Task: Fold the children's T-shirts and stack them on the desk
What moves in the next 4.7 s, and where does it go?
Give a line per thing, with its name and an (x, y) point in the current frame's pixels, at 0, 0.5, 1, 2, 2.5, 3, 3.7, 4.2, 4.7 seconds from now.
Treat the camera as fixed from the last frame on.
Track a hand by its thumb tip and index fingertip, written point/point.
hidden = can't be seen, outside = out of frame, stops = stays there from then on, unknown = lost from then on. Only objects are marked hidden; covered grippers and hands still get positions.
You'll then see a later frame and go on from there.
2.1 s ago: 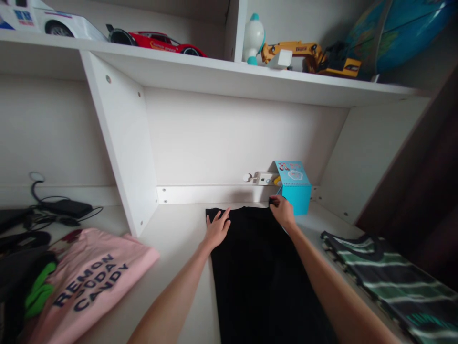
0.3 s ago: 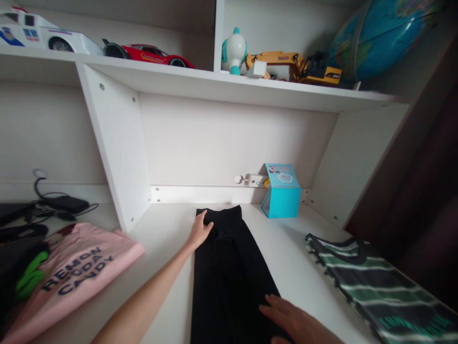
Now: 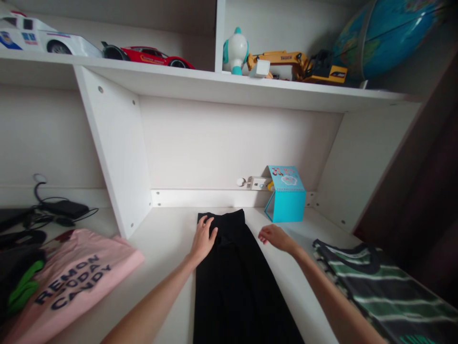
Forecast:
black T-shirt with colorful print: (236, 285) (229, 265) (229, 267) (237, 306) outside hidden (239, 295) (244, 282) hidden
left hand: (215, 228)/(214, 219) (217, 230)/(217, 222) (221, 235)/(217, 224) (225, 240)/(214, 222) outside outside (209, 244)/(209, 241) (217, 222)/(219, 219) (199, 252)/(210, 244)
right hand: (258, 234)/(260, 243) (243, 213)/(245, 214) (236, 211)/(238, 211) unknown

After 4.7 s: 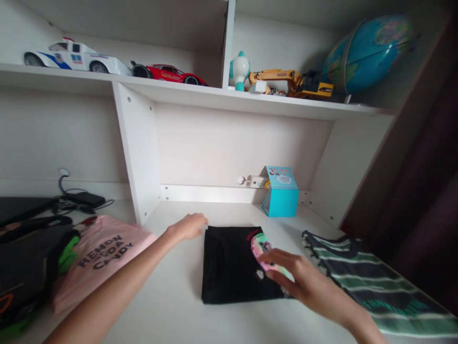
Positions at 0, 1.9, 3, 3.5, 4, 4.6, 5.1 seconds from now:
black T-shirt with colorful print: (240, 263) (385, 277) (349, 271) (366, 279) stops
pink T-shirt with lettering: (102, 253) (102, 253) hidden (101, 255) (175, 290) (214, 282) (211, 296)
left hand: (205, 233)/(214, 228) (345, 265)/(325, 235) unknown
right hand: (271, 273)/(259, 263) (412, 262)/(403, 254) (318, 261)/(315, 257) (246, 261)/(241, 255) (212, 284)/(211, 254) (242, 240)/(240, 246) (259, 342)/(274, 336)

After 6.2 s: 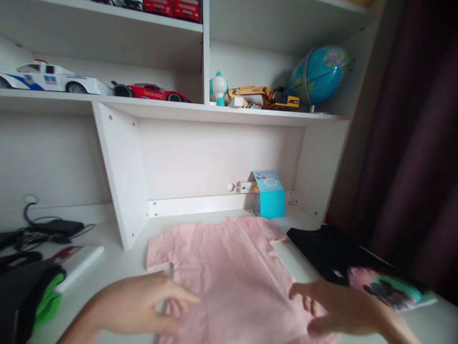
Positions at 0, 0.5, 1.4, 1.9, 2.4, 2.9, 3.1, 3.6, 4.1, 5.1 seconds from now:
pink T-shirt with lettering: (233, 282) (227, 280) (223, 296) stops
left hand: (190, 320)/(208, 298) (204, 259)/(200, 242) stops
right hand: (311, 322)/(291, 294) (244, 249)/(246, 237) (245, 249)/(246, 237) (245, 249)/(246, 237) (244, 249)/(246, 237) (245, 249)/(246, 237) (245, 249)/(246, 237) (245, 249)/(246, 237) (245, 250)/(246, 238) (254, 239)/(254, 241)

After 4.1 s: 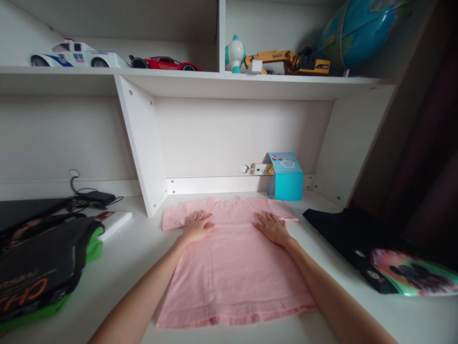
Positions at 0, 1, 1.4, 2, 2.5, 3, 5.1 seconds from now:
pink T-shirt with lettering: (234, 260) (234, 260) (234, 260) (234, 260) (234, 260) (234, 260) (246, 256)
left hand: (215, 227)/(212, 215) (206, 219)/(209, 216) (207, 220)/(206, 225) (209, 221)/(206, 228) (208, 223)/(206, 230) (207, 223)/(208, 224) (228, 194)/(226, 192)
right hand: (256, 224)/(258, 214) (266, 214)/(266, 217) (266, 214)/(267, 219) (266, 214)/(267, 220) (265, 215)/(265, 220) (261, 222)/(259, 222) unknown

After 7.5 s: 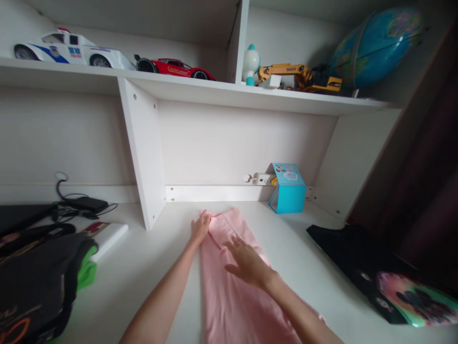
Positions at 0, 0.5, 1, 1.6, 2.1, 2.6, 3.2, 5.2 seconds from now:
pink T-shirt with lettering: (242, 282) (238, 284) (236, 279) (234, 274) (228, 262) (227, 260) (227, 263) (257, 300)
left hand: (207, 216)/(208, 211) (209, 220)/(211, 213) (207, 218)/(210, 214) (202, 220)/(205, 213) (201, 222)/(204, 214) (200, 223)/(204, 214) (207, 222)/(210, 211) (214, 294)/(204, 300)
right hand: (231, 269)/(226, 247) (295, 304)/(288, 305) (273, 314)/(261, 306) (253, 240)/(246, 232) (234, 210)/(236, 208) (237, 207)/(240, 206) (226, 214)/(231, 209) (302, 290)/(294, 294)

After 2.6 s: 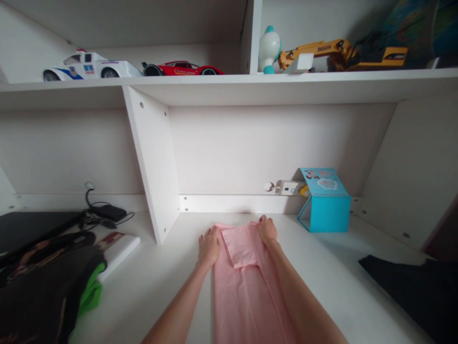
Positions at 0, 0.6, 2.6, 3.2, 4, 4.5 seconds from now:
pink T-shirt with lettering: (247, 290) (246, 294) outside (259, 300) (276, 322) (296, 315)
left hand: (215, 239)/(220, 228) (222, 239)/(225, 226) outside (222, 258)/(225, 255) (233, 277)/(247, 265) (266, 342)/outside
right hand: (258, 221)/(261, 220) (244, 229)/(251, 222) outside (277, 255)/(280, 253) outside/(298, 333) outside

